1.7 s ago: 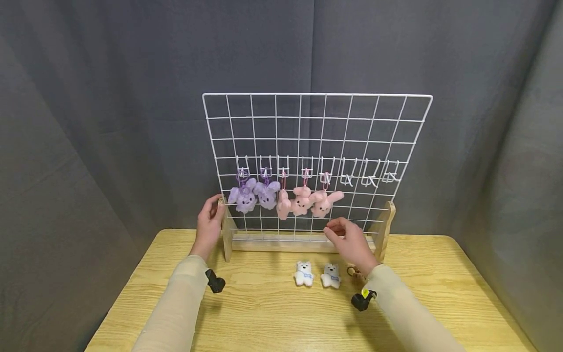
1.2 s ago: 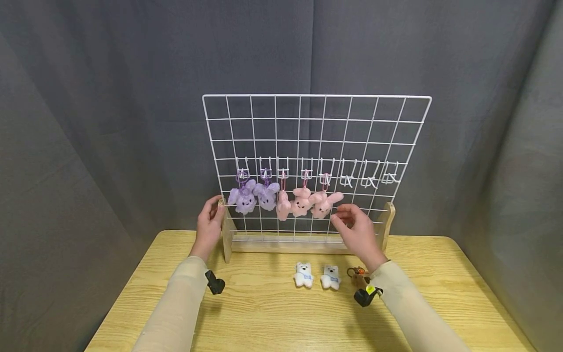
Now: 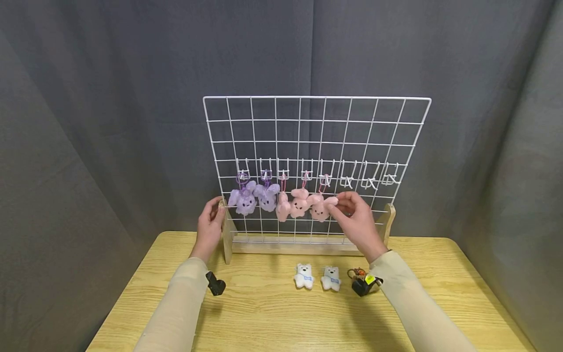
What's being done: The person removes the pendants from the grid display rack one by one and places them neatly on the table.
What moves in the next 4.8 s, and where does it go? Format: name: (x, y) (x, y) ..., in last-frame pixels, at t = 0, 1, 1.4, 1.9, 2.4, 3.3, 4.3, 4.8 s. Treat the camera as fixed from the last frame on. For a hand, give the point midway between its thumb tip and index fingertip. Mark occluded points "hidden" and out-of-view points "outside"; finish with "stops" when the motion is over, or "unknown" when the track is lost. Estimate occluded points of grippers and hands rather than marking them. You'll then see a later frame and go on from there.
pink plush bunny pendant: (319, 207) (317, 208) (316, 210) (319, 211) (316, 222) (311, 227) (296, 249) (291, 256)
right hand: (330, 200) (320, 197) (319, 196) (319, 199) (320, 202) (316, 206) (298, 225) (293, 233)

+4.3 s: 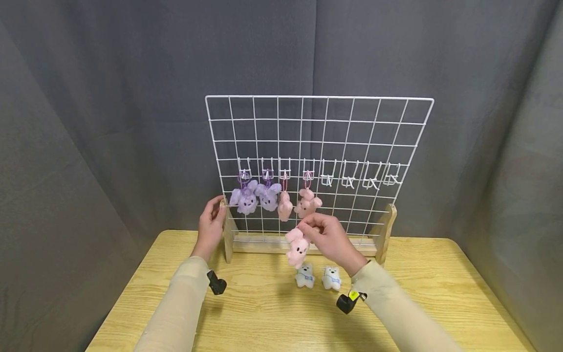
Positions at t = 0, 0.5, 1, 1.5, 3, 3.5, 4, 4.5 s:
pink plush bunny pendant: (297, 248) (292, 255) (289, 261) (284, 270) (277, 273) stops
right hand: (299, 225) (294, 233) (291, 240) (285, 249) (282, 252) (285, 251) (297, 246) (307, 237)

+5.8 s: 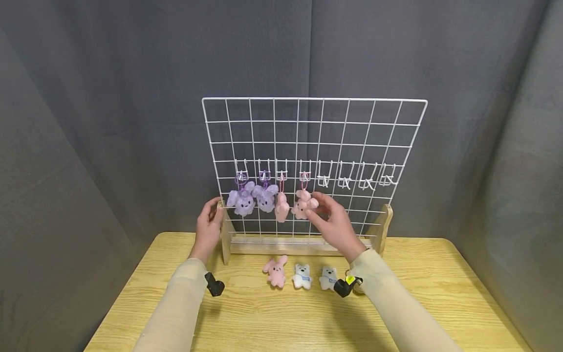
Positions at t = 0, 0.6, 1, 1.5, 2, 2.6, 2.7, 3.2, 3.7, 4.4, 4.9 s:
pink plush bunny pendant: (303, 204) (302, 205) (299, 213) (301, 217) (301, 217) (301, 221) (302, 221) (303, 222) (303, 224) (304, 238) (310, 251)
right hand: (308, 200) (305, 195) (304, 196) (304, 197) (304, 197) (303, 198) (304, 198) (306, 198) (305, 199) (304, 211) (309, 223)

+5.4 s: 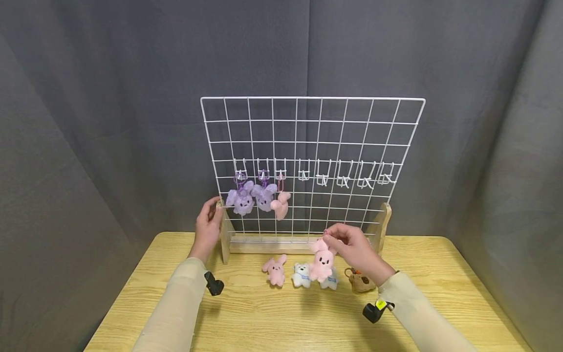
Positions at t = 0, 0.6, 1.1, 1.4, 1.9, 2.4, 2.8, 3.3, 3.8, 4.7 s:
pink plush bunny pendant: (322, 262) (339, 278) (356, 301) (363, 311) (368, 320) stops
right hand: (322, 235) (338, 252) (349, 271) (354, 282) (359, 291) (360, 288) (358, 275) (342, 252) (314, 225) (286, 200)

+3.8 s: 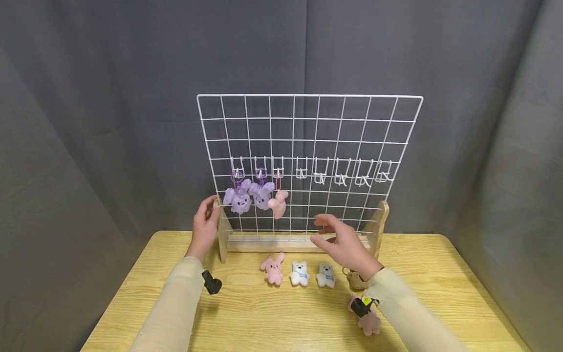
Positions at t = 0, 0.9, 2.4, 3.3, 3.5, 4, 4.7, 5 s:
pink plush bunny pendant: (278, 204) (278, 204) (274, 208) (280, 219) (280, 219) (281, 223) (287, 243) (291, 247)
right hand: (311, 223) (283, 198) (273, 196) (281, 198) (283, 197) (284, 198) (292, 218) (295, 226)

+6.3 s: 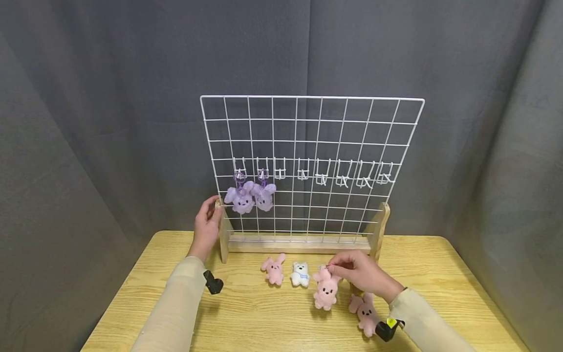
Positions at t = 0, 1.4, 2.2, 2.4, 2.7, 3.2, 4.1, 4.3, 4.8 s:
pink plush bunny pendant: (326, 290) (328, 317) stops
right hand: (326, 264) (323, 286) (326, 277) (323, 270) (316, 259) (302, 231) (281, 195) (277, 193) (268, 193)

